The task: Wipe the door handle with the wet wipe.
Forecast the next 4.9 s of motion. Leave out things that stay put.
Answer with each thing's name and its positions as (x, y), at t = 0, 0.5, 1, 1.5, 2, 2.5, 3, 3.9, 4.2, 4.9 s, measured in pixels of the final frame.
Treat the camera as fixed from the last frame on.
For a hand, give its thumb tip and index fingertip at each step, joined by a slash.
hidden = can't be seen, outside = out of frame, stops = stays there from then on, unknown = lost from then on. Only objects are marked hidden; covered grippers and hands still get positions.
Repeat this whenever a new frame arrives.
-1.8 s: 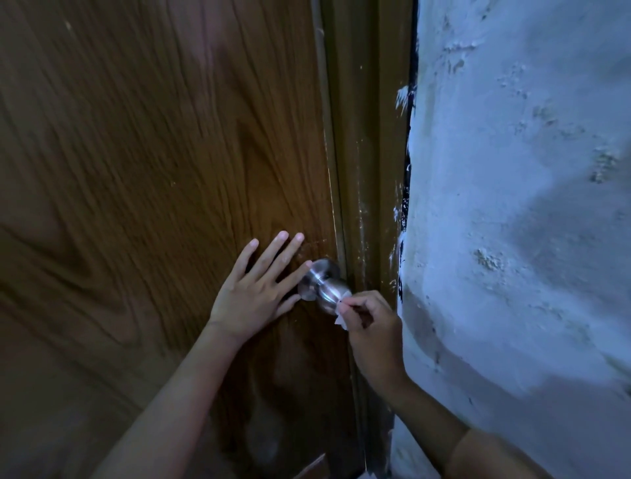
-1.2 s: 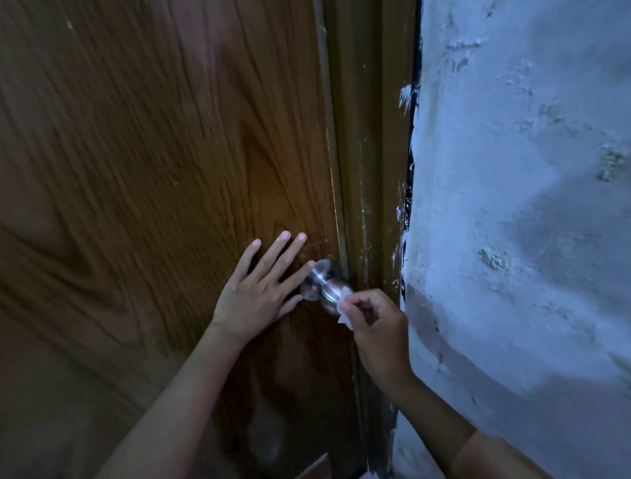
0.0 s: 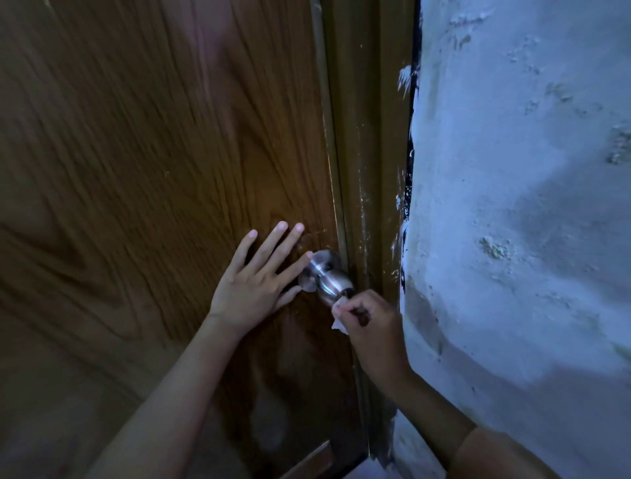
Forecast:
white wet wipe: (339, 315) (351, 299) (314, 304) (339, 264) (334, 264) (327, 269) (338, 305) (319, 314) (315, 317) (321, 358)
left hand: (302, 282)/(310, 241) (335, 303)/(335, 289) (306, 304)/(308, 300) (333, 267)/(338, 259) (327, 263)/(332, 259) (320, 271)/(320, 267) (319, 341)/(333, 313) (304, 345)/(311, 322) (308, 329)/(310, 318) (313, 361)/(319, 348)
right hand: (336, 308)/(337, 309) (355, 299)/(350, 295) (380, 300)/(369, 295) (360, 276)/(334, 278) (361, 269)/(326, 277) (365, 268)/(330, 277) (367, 270)/(328, 281) (369, 269)/(331, 280) (369, 291)/(340, 295) (358, 383)/(344, 366)

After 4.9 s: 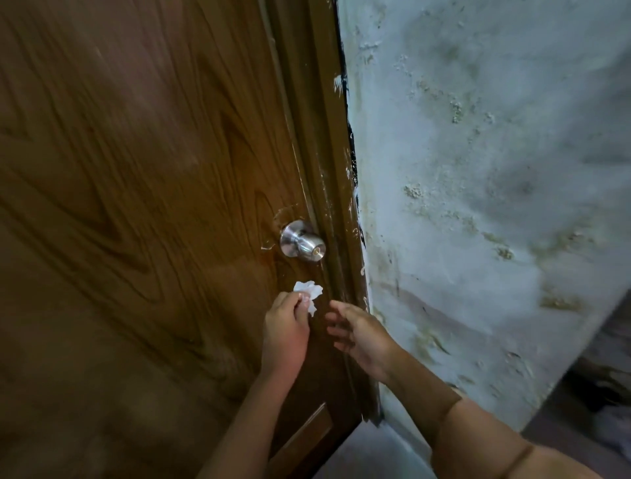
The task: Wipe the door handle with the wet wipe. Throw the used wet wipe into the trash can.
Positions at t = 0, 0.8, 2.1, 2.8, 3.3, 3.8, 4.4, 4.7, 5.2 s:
white wet wipe: (308, 294) (303, 269) (300, 244) (317, 272) (305, 238) (312, 285) (387, 355) (435, 403) outside
left hand: (302, 296)/(305, 289) (300, 274)/(300, 267) (298, 250)/(298, 243) (312, 281)/(318, 271) (306, 253)/(307, 239) (304, 304)/(313, 292) (386, 350)/(385, 352) (429, 402)/(431, 404) outside
right hand: (338, 307)/(326, 301) (335, 251)/(328, 251) (333, 230)/(316, 237) (348, 256)/(331, 265) (358, 256)/(339, 267) (352, 276)/(338, 286) (397, 353)/(389, 350) (442, 404)/(441, 401) outside

